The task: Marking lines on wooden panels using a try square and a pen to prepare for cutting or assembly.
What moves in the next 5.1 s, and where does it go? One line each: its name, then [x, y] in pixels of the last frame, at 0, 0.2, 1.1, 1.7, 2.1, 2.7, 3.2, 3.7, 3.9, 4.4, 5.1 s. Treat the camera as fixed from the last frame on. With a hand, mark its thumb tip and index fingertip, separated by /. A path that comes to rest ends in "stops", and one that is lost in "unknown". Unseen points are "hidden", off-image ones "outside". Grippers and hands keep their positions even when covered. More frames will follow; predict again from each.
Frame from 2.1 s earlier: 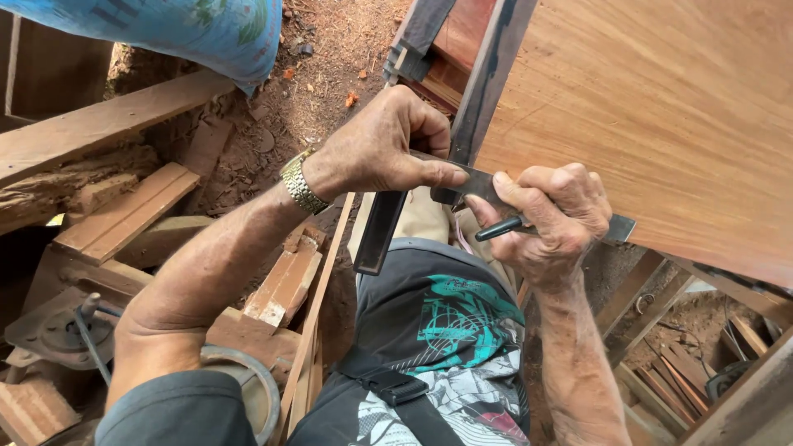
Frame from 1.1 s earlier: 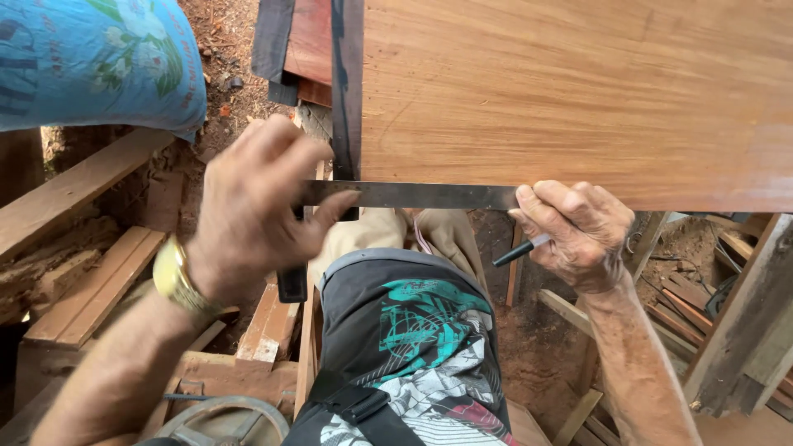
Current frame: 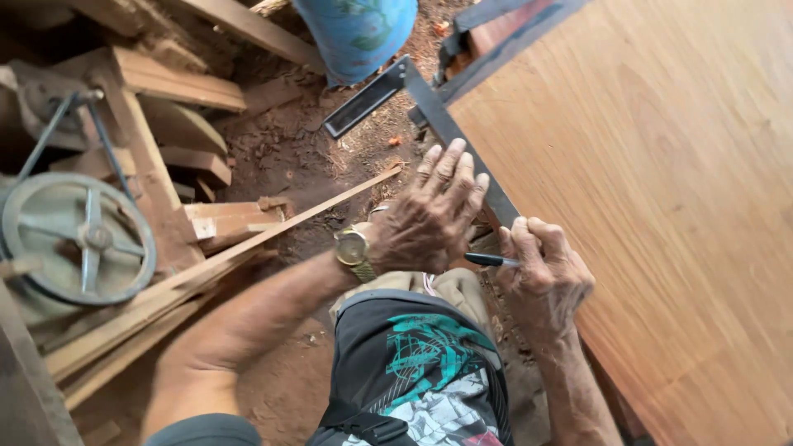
metal try square with black handle: [440, 121] [434, 117] [448, 109] [458, 110] [459, 112] [449, 111] [435, 116] outside [638, 162] outside outside
pen with black cap: [493, 260] [510, 266] [465, 152] [448, 141] [455, 148] [480, 150] [473, 198] [529, 290] [500, 319] outside outside
left hand: [471, 223]/[479, 174] [496, 244]/[479, 180] [501, 220]/[480, 192] [497, 216]/[488, 199] [497, 212]/[488, 193] [499, 202]/[484, 186] [393, 93]/[377, 58] outside/[386, 2] [517, 164]/[547, 145] outside [650, 445]/outside
right hand: [504, 230]/[516, 222] [498, 240]/[520, 223] [432, 138]/[439, 123] [419, 122]/[424, 109] [424, 126]/[427, 113] [441, 126]/[438, 120] [484, 170]/[482, 141] [552, 251]/[584, 266] [520, 277]/[547, 284] outside outside

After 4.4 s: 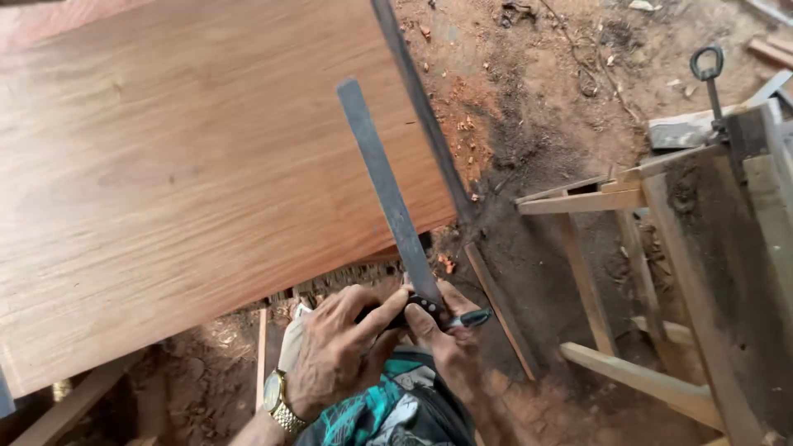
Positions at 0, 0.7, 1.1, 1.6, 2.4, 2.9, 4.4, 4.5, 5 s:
metal try square with black handle: [396, 217] [424, 248] [405, 211] [419, 230] [424, 223] [422, 222] [411, 231] stops
pen with black cap: [463, 321] [383, 357] outside [414, 263] [427, 265] [418, 267] [336, 294] [336, 291] [330, 289]
left hand: [396, 338]/[402, 290] [333, 290]/[360, 271] [423, 139]/[431, 133] [467, 199]/[489, 189] [472, 196]/[499, 188] [475, 197]/[502, 186] [388, 230]/[492, 202] stops
right hand: [407, 312]/[408, 305] [357, 305]/[380, 289] [464, 381]/[470, 368] [383, 236]/[405, 253] [403, 240]/[439, 236] [399, 242]/[438, 236] [299, 271]/[351, 263] [297, 268]/[352, 262] [304, 267]/[356, 265]

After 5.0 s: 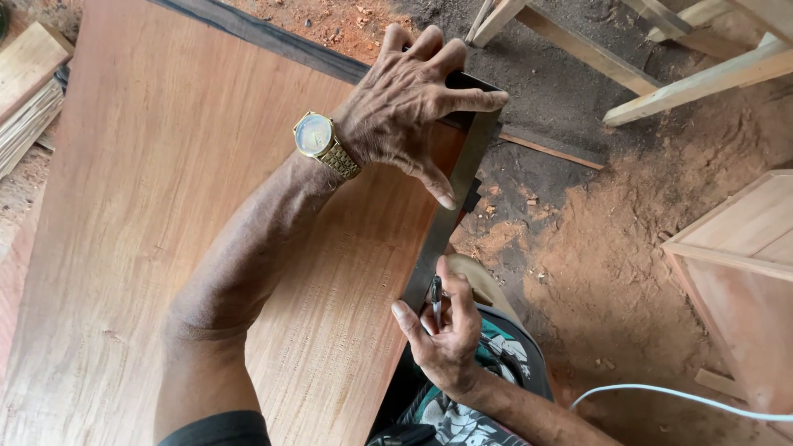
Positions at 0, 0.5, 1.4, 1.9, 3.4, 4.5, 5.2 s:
metal try square with black handle: [456, 196] [459, 185] [455, 186] [456, 186] [461, 242] outside [130, 23]
pen with black cap: [436, 301] [438, 302] [532, 213] [529, 197] hidden outside outside
left hand: [432, 212]/[507, 98] [429, 207]/[506, 97] [432, 218]/[498, 96] [437, 221]/[500, 98] [474, 192]/[502, 86] outside outside
right hand: [399, 305]/[435, 263] [399, 304]/[434, 266] [529, 169]/[520, 153] [525, 151]/[512, 144] outside outside outside

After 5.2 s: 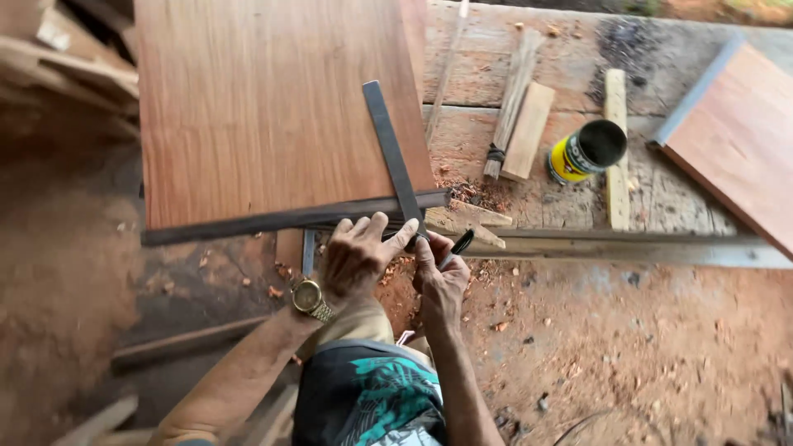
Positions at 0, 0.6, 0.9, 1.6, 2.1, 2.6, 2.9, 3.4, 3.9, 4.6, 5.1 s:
metal try square with black handle: [399, 176] [422, 148] [420, 147] [421, 143] [422, 145] [421, 145] [420, 143] [420, 146] [419, 146] [420, 146] [420, 153]
pen with black cap: [458, 245] [475, 202] [472, 185] [460, 187] [467, 182] [558, 210] [501, 232] [495, 226] [484, 229] [449, 85] [427, 79]
left hand: [391, 243]/[411, 216] [403, 219]/[427, 184] [397, 227]/[427, 187] [402, 222]/[429, 185] [403, 226]/[431, 185] [397, 223]/[429, 186] [392, 225]/[429, 185] [392, 231]/[429, 189] [392, 226]/[428, 191] [398, 224]/[428, 191] [397, 225]/[421, 194]
right hand: [423, 241]/[418, 235] [432, 214]/[451, 199] [440, 209]/[445, 176] [436, 208]/[439, 169] [438, 207]/[438, 170] [528, 187]/[509, 196] [489, 199]/[473, 196] [475, 194]/[459, 189] [463, 207]/[458, 203] [426, 76]/[431, 75] [399, 83]/[411, 77]

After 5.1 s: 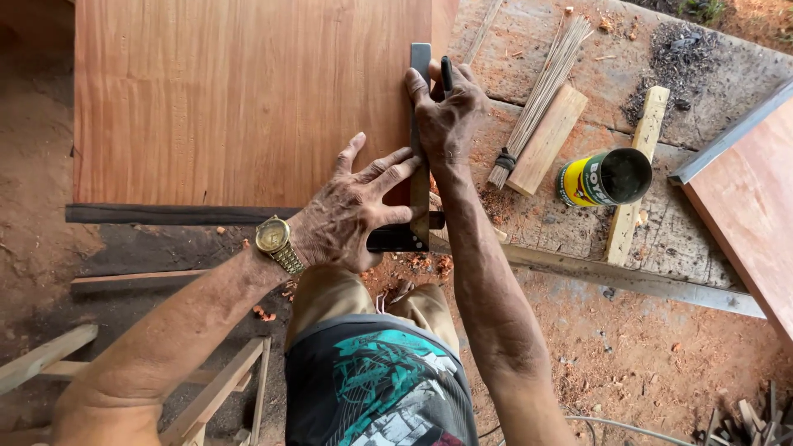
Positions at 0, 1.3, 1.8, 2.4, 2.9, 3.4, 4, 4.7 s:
metal try square with black handle: [420, 167] [419, 165] [420, 161] [419, 165] [419, 163] [424, 156] [514, 155] [491, 134]
pen with black cap: [446, 76] [443, 76] [496, 298] [470, 267] [478, 287] [457, 276] [536, 220] hidden
light brown wooden panel with dark edge strips: [248, 81] [248, 81] [248, 81] [248, 81] [248, 81] [248, 81] [248, 81] outside
left hand: [377, 248]/[411, 219] [389, 255]/[413, 225] [384, 259]/[417, 220] [384, 260]/[418, 223] [383, 261]/[417, 222] [425, 248]/[419, 244] [273, 198]/[234, 152] [74, 152]/[70, 174]
right hand: [411, 75]/[428, 69] [413, 80]/[431, 70] [541, 293]/[484, 261] [465, 233]/[450, 226] [469, 253]/[452, 253] [462, 254]/[455, 244] [532, 202]/[526, 208] [485, 142]/[508, 141]

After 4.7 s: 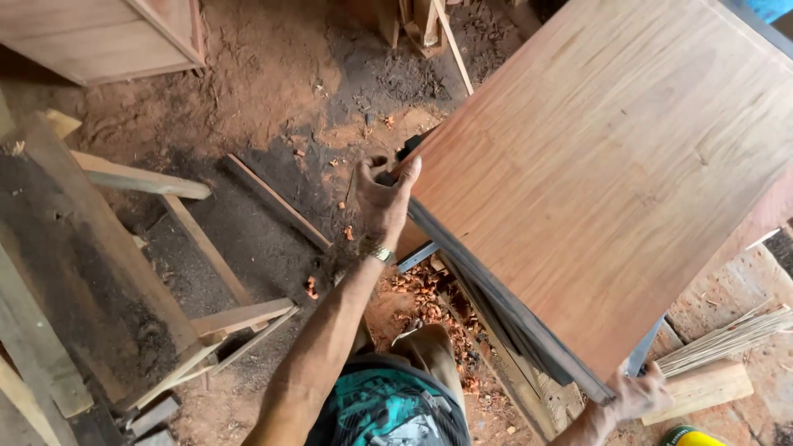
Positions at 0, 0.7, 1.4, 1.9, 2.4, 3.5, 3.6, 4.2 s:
light brown wooden panel with dark edge strips: [607, 167] [550, 162] [457, 91] [465, 46] [466, 51] [443, 67] [441, 72] [426, 95]
left hand: [419, 160]/[386, 158] [428, 222]/[420, 234] [318, 85]/[315, 100] [315, 75]/[308, 94] [340, 37]/[334, 54] [268, 88]/[268, 93] [274, 86]/[272, 93] [422, 112]/[430, 106]
right hand: [632, 351]/[651, 366] [595, 395]/[610, 404] unknown

